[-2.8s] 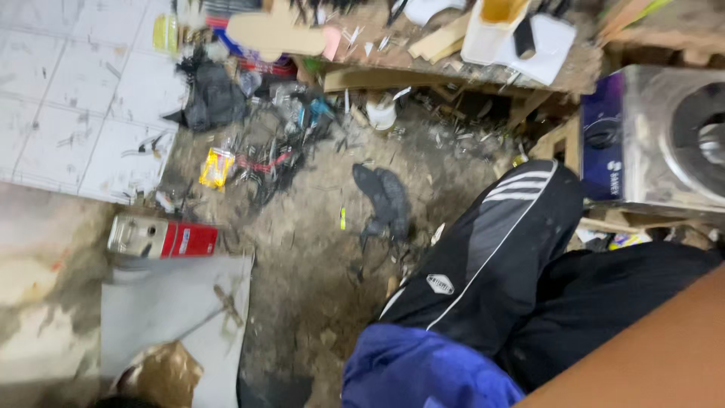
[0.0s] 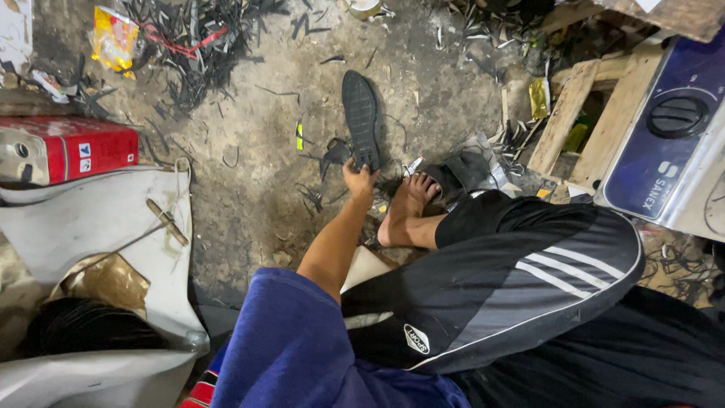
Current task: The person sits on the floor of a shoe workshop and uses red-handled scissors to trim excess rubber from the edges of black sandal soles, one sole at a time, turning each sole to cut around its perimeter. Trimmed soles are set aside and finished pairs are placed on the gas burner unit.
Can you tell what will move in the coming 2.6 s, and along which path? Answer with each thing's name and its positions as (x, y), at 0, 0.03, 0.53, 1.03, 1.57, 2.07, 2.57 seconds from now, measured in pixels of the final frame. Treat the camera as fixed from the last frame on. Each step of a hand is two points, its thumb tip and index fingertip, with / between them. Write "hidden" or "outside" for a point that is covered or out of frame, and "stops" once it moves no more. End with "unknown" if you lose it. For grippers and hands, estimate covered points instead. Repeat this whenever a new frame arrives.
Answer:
red-handled scissors: hidden hidden hidden hidden outside (661, 402) outside
left hand: (367, 148)/(346, 136) (368, 149)/(347, 138) (367, 151)/(351, 137) (369, 137)/(352, 119) (418, 188)/(422, 169) (547, 297)/(585, 279) (500, 294)/(541, 284)

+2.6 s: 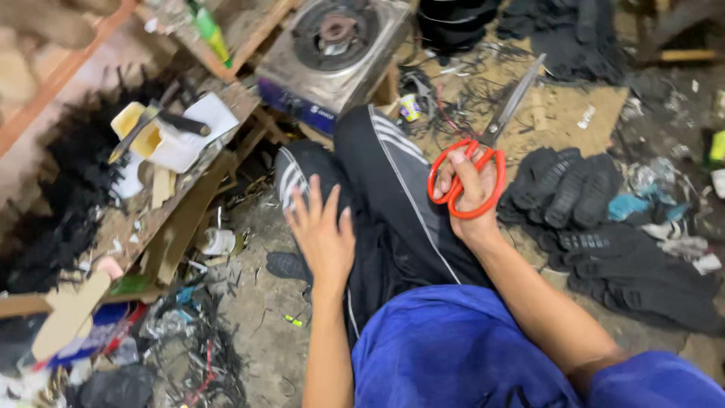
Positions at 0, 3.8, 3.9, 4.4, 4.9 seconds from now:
red-handled scissors: (484, 147) (553, 212) (554, 214) (610, 219) (482, 168)
bunch of black rubber soles: (583, 193) (575, 189) (572, 185) (569, 207) (425, 136)
right hand: (457, 154)/(453, 161) (548, 183)/(553, 198) (545, 183)/(551, 198) (586, 182)/(620, 175) (458, 180)/(473, 153)

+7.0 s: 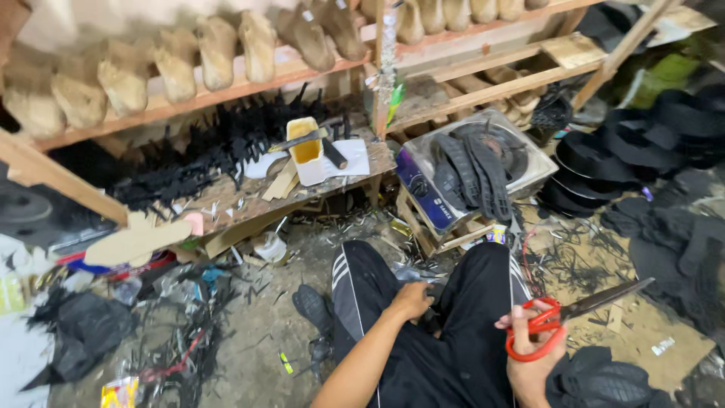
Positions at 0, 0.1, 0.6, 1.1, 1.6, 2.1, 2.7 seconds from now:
red-handled scissors: (557, 316) (578, 325) (565, 351) (546, 334) (544, 313) (543, 297) (555, 223)
left hand: (440, 297)/(439, 282) (438, 297)/(439, 281) (437, 298)/(445, 284) (431, 282)/(434, 270) (378, 339)/(365, 308) (383, 310)/(372, 281) (368, 335)/(363, 306)
right hand: (517, 311)/(534, 304) (532, 317)/(551, 310) (523, 337)/(540, 330) (503, 329)/(522, 322) (505, 312)/(518, 307) (509, 299)/(519, 295) (523, 217)/(536, 220)

